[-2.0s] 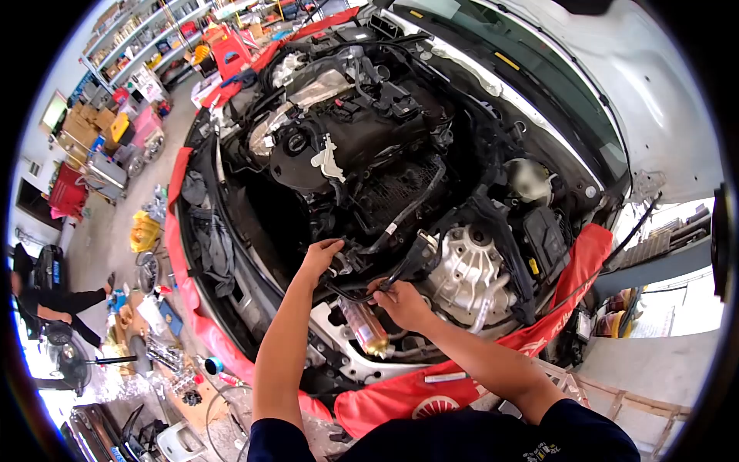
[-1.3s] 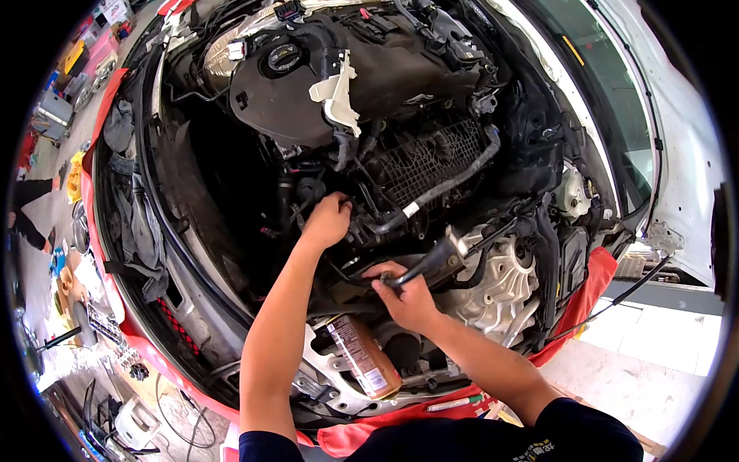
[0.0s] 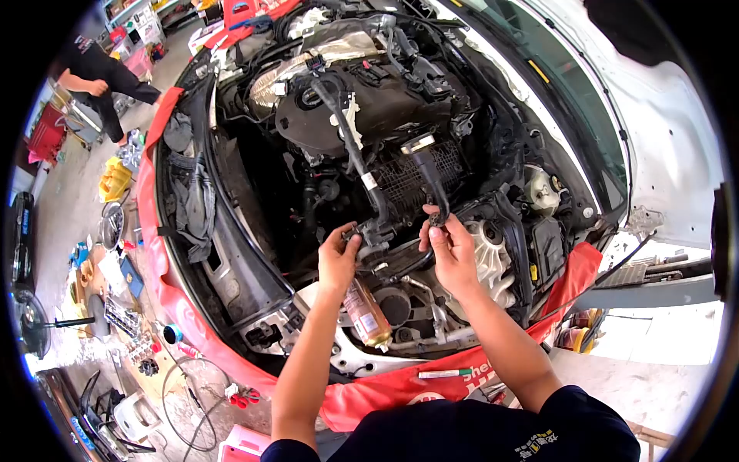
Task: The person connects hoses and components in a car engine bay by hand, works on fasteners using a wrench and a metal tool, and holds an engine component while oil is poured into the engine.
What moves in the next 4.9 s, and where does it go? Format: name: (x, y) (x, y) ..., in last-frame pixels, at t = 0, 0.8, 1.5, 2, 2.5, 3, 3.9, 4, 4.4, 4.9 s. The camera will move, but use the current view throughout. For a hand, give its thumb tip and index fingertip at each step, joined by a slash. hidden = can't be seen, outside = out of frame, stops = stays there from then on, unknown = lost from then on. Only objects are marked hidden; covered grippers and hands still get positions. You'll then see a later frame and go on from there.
black hose assembly with valve: (374, 232) (425, 435) outside (424, 456) (419, 456) (391, 435) (352, 197) (348, 190) (356, 199) (352, 200)
left hand: (359, 237)/(356, 225) outside outside (414, 452)/(420, 450) (412, 456)/outside (368, 420)/(387, 391) (342, 205)/(355, 201) (339, 198)/(350, 196) (358, 213)/(355, 206) (340, 198)/(355, 195)
right hand: (433, 228)/(426, 209) (487, 432)/(480, 402) (493, 420)/(477, 439) (491, 450)/outside (482, 457)/outside outside (368, 251)/(372, 223) (368, 236)/(373, 210) (380, 234)/(381, 212) (369, 253)/(370, 225)

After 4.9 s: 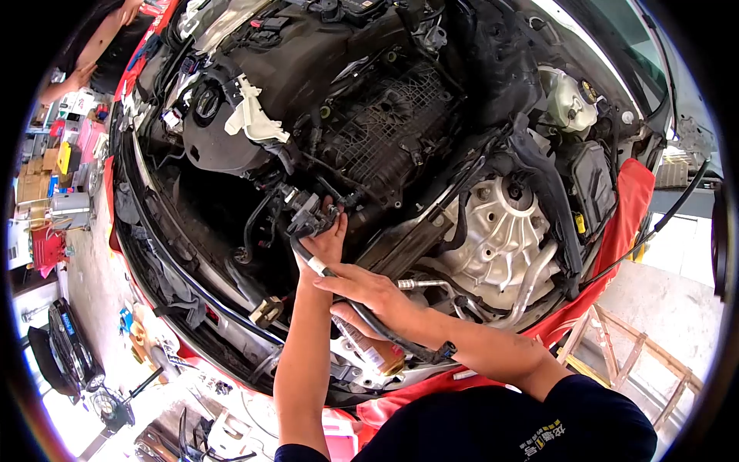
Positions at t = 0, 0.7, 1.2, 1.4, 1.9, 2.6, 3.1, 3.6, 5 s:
black hose assembly with valve: (300, 226) (286, 207) (302, 201) (308, 205) (306, 198) (322, 212) (330, 211) (336, 212) (348, 204)
left hand: (295, 213)/(313, 199) (295, 234)/(292, 212) (297, 218)/(305, 201) (307, 221)/(310, 205) (308, 223)/(314, 210) (274, 219)/(298, 204) (286, 214)/(294, 211) (292, 214)/(302, 210) (301, 206)/(305, 203)
right hand: (334, 310)/(319, 280) (345, 137)/(325, 144) (336, 124)/(323, 130) (339, 124)/(325, 129) (335, 128)/(324, 132) (385, 168)/(397, 153) (382, 190)/(378, 189) (376, 213)/(377, 212) (467, 114)/(465, 97)

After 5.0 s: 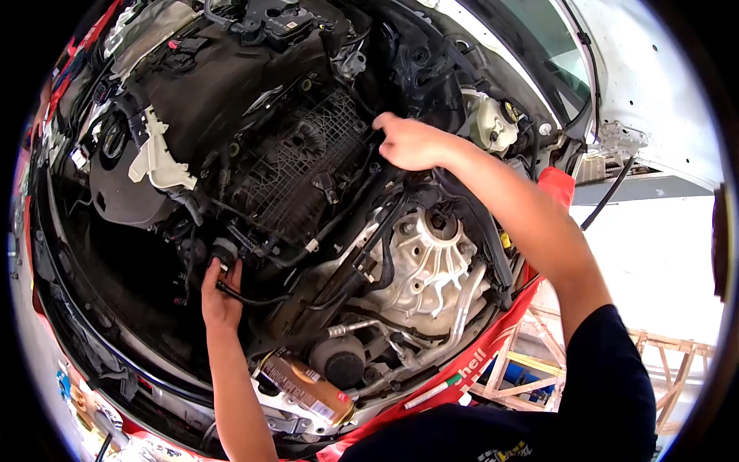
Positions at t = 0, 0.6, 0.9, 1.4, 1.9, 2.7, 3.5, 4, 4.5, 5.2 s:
right hand: (387, 146)/(384, 127) (359, 169)/(359, 165) (360, 170)/(365, 165) (353, 176)/(363, 165) (374, 146)/(376, 137) (395, 142)/(399, 142) (395, 141)/(398, 143) (396, 141)/(399, 141) (396, 140)/(400, 142) (356, 187)/(372, 177)

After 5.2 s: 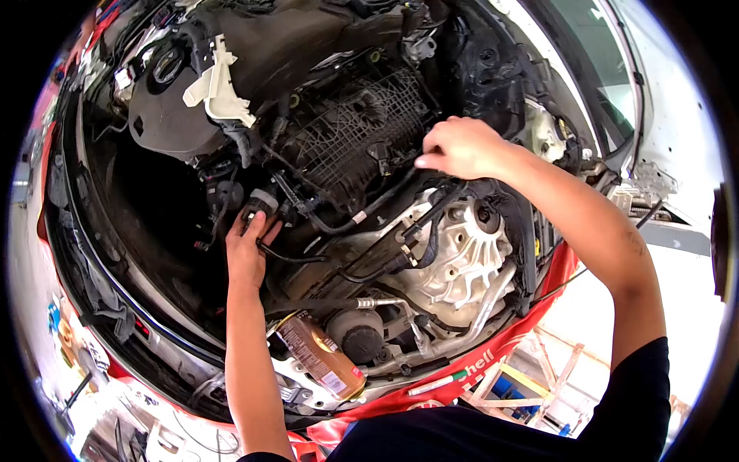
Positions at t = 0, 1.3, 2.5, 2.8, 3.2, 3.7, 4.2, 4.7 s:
black hose assembly with valve: (308, 216) (309, 217) (307, 213) (308, 214) (309, 211) (302, 211) (274, 225) (278, 216)
left hand: (260, 210)/(258, 202) (261, 201)/(258, 199) (260, 202)/(260, 201) (260, 203)/(260, 202) (266, 203)/(262, 203) (266, 201)/(264, 198) (259, 199)/(262, 195) (270, 197)/(268, 193)
right hand: (418, 162)/(434, 158) (372, 217)/(384, 193) (374, 209)/(380, 191) (373, 210)/(380, 191) (371, 213)/(382, 191) (328, 173)/(334, 164) (260, 191)/(266, 188) (271, 189)/(277, 188)

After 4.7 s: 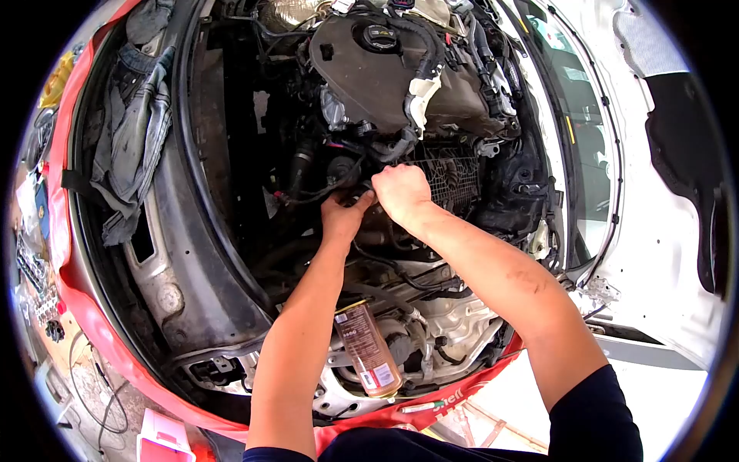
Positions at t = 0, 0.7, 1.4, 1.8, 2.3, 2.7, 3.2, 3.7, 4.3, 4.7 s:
black hose assembly with valve: (372, 214) (371, 213) (368, 213) (368, 214) (370, 214) (369, 215) (373, 209) (410, 215) (411, 212) (376, 206)
wiring lead with red connector: (293, 200) (293, 200) (293, 200) (293, 200) (293, 200) (293, 200) (289, 192) (285, 185) (358, 220) (346, 218)
left hand: (370, 195)/(358, 191) (372, 195)/(358, 190) (372, 194)/(358, 189) (372, 192)/(356, 189) (371, 192)/(356, 188) (372, 193)/(359, 191) (377, 193)/(356, 186) (327, 183)/(321, 187) (351, 211)/(371, 189) (345, 209)/(359, 190)
right hand: (388, 190)/(389, 192) (381, 189)/(385, 190) (380, 187)/(380, 187) (380, 187)/(380, 186) (378, 189)/(381, 188) (380, 187)/(378, 187) (388, 200)/(386, 188) (449, 236)/(454, 223) (429, 220)/(420, 194) (388, 196)/(378, 175)

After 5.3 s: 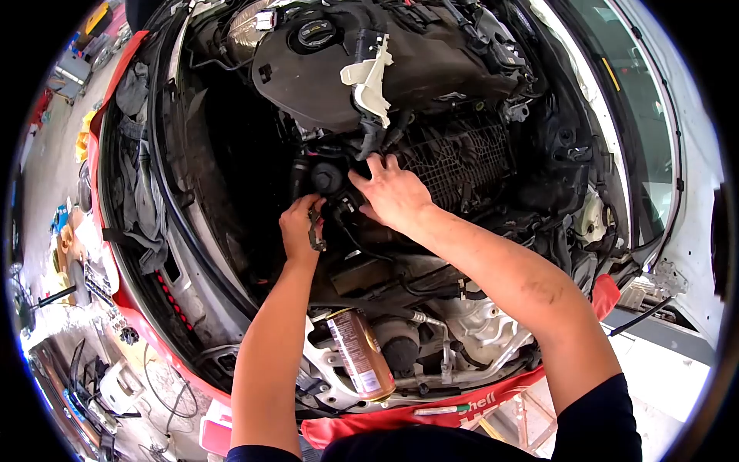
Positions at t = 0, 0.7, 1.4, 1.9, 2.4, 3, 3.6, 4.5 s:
black hose assembly with valve: (354, 206) (351, 204) (355, 203) (353, 201) (353, 200) (351, 199) (367, 198) (381, 201)
wiring lead with red connector: (315, 225) (306, 208) (314, 207) (335, 202) (335, 202) (337, 207) (317, 211) (322, 215)
left hand: (319, 209)/(317, 197) (327, 203)/(327, 192) (336, 198)/(339, 195) (341, 194)/(344, 190) (341, 195)/(346, 188) (341, 201)/(340, 196) (340, 195)/(337, 190) (341, 203)/(340, 193)
right hand: (372, 202)/(357, 173) (353, 218)/(364, 185) (362, 222)/(363, 187) (361, 221)/(360, 182) (365, 221)/(361, 183) (358, 217)/(361, 182) (388, 189)/(383, 163) (390, 187)/(381, 170)

